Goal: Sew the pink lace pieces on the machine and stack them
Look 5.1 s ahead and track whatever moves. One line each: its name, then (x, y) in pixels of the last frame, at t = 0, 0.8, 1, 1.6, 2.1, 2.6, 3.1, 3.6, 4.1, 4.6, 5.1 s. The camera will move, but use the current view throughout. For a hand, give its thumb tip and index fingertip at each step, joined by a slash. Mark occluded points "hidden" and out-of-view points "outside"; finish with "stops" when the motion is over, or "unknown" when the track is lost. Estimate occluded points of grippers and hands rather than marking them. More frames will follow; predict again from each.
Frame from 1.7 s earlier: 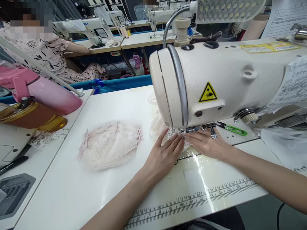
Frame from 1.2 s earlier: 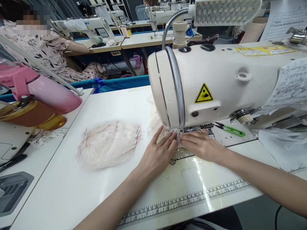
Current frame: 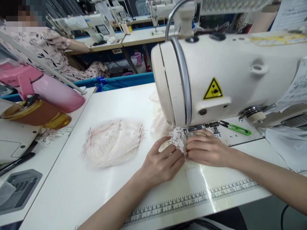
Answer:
pale pink lace piece: (176, 141) (179, 138) (178, 138) (180, 138) (181, 138) (175, 133) (171, 132) (169, 131) (168, 129) (167, 128) (165, 127)
left hand: (180, 153)/(180, 159) (178, 153)/(187, 137) (178, 153)/(186, 137) (181, 151)/(187, 134) (180, 153)/(187, 134) (182, 150)/(186, 145) (178, 145)/(181, 141) (176, 143)/(181, 136) (182, 145)/(187, 135) (184, 145)/(186, 133) (183, 145)/(184, 132)
right hand: (188, 153)/(189, 155) (189, 151)/(186, 155) (189, 150)/(186, 155) (194, 143)/(192, 150) (193, 139)/(194, 142) (194, 139)/(192, 142) (190, 141)/(184, 144) (190, 138)/(184, 141) (191, 134)/(185, 135) (191, 131)/(184, 130) (191, 139)/(187, 133)

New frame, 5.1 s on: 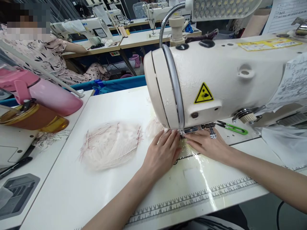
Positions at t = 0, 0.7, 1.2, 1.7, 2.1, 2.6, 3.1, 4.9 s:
pale pink lace piece: (112, 145) (112, 145) (112, 145) (112, 145) (111, 139) (61, 145) (171, 174) (182, 157)
left hand: (181, 147)/(182, 135) (181, 147)/(182, 133) (182, 147)/(179, 131) (152, 142)/(150, 136) (125, 145)/(129, 149) (14, 137)/(37, 132) (166, 143)/(167, 148) (183, 151)/(186, 136)
right hand: (189, 141)/(185, 135) (188, 142)/(184, 134) (190, 138)/(186, 132) (194, 137)/(191, 133) (193, 136)/(191, 134) (195, 133)/(194, 136) (194, 132)/(193, 134) (197, 133)/(186, 132)

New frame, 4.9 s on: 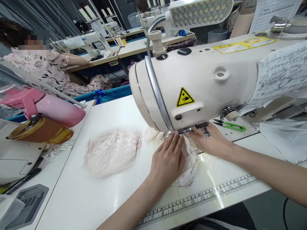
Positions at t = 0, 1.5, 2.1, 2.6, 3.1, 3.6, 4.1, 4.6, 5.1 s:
pale pink lace piece: (182, 158) (178, 146) (178, 147) (178, 145) (177, 145) (173, 142) stops
left hand: (182, 152)/(184, 137) (185, 159)/(181, 161) (181, 155)/(182, 159) (182, 159)/(185, 154) (182, 157)/(188, 149) (177, 157)/(182, 151) (176, 151)/(177, 146) (178, 151)/(181, 139) (179, 153)/(184, 140)
right hand: (195, 134)/(184, 133) (193, 151)/(191, 151) (190, 152)/(189, 152) (191, 149)/(188, 153) (192, 146)/(188, 147) (188, 150)/(183, 153) (185, 146)/(183, 151) (189, 141)/(185, 144) (190, 138)/(188, 142)

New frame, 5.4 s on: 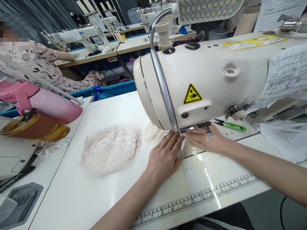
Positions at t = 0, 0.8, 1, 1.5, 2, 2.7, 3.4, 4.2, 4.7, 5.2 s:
pale pink lace piece: (173, 141) (170, 138) (168, 137) (166, 134) (169, 135) (166, 134) (163, 132) (158, 131) (156, 130) (155, 129)
left hand: (181, 150)/(184, 137) (174, 153)/(181, 141) (178, 152)/(181, 140) (176, 152)/(181, 139) (178, 150)/(182, 137) (179, 150)/(185, 140) (172, 148)/(178, 139) (177, 148)/(181, 137) (178, 149)/(182, 136) (178, 146)/(181, 135)
right hand: (195, 135)/(188, 140) (187, 141)/(181, 140) (186, 143)/(182, 145) (188, 143)/(183, 148) (192, 140)/(186, 144) (194, 134)/(186, 137) (187, 142)/(181, 144) (189, 140)/(182, 143) (194, 135)/(184, 137) (188, 134)/(180, 134)

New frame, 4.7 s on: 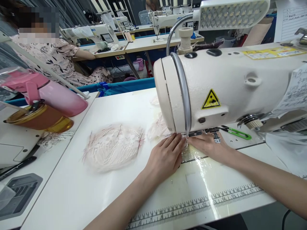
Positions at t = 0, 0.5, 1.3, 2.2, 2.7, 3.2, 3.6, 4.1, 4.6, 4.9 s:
pale pink lace piece: (163, 131) (161, 130) (163, 131) (159, 125) (165, 127) (165, 127) (165, 127) hidden hidden hidden
pale pink lace piece: (115, 146) (115, 146) (115, 146) (115, 146) (115, 146) (158, 152) (186, 167) (182, 159) (181, 156) (181, 156)
left hand: (181, 152)/(186, 139) (181, 149)/(185, 138) (182, 150)/(184, 139) (176, 139)/(178, 134) (149, 130)/(149, 118) (161, 162)/(168, 155) (190, 171)/(191, 163) (191, 158)/(189, 141) (188, 154)/(188, 139) (189, 154)/(188, 139)
right hand: (199, 139)/(188, 140) (193, 138)/(184, 137) (190, 145)/(185, 138) (199, 140)/(195, 138) (197, 142)/(194, 140) (197, 137)/(194, 135) (200, 146)/(188, 151) (199, 142)/(192, 147) unknown

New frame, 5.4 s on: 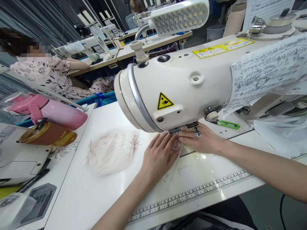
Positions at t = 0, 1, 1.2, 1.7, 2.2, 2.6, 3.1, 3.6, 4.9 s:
pale pink lace piece: (174, 151) (170, 146) (167, 144) (169, 143) (171, 144) (169, 142) (165, 140) (162, 138) (159, 135)
left hand: (179, 150)/(178, 136) (166, 146)/(171, 149) (165, 146)/(172, 148) (166, 154)/(178, 139) (171, 152)/(179, 138) (170, 152)/(180, 141) (165, 151)/(175, 139) (171, 152)/(175, 138) (171, 148)/(177, 143)
right hand: (187, 136)/(182, 141) (184, 141)/(178, 141) (184, 140)/(180, 144) (185, 139)/(184, 145) (184, 139)/(186, 144) (184, 139)/(183, 141) (182, 143)/(176, 144) (182, 143)/(178, 145) (186, 137)/(181, 137)

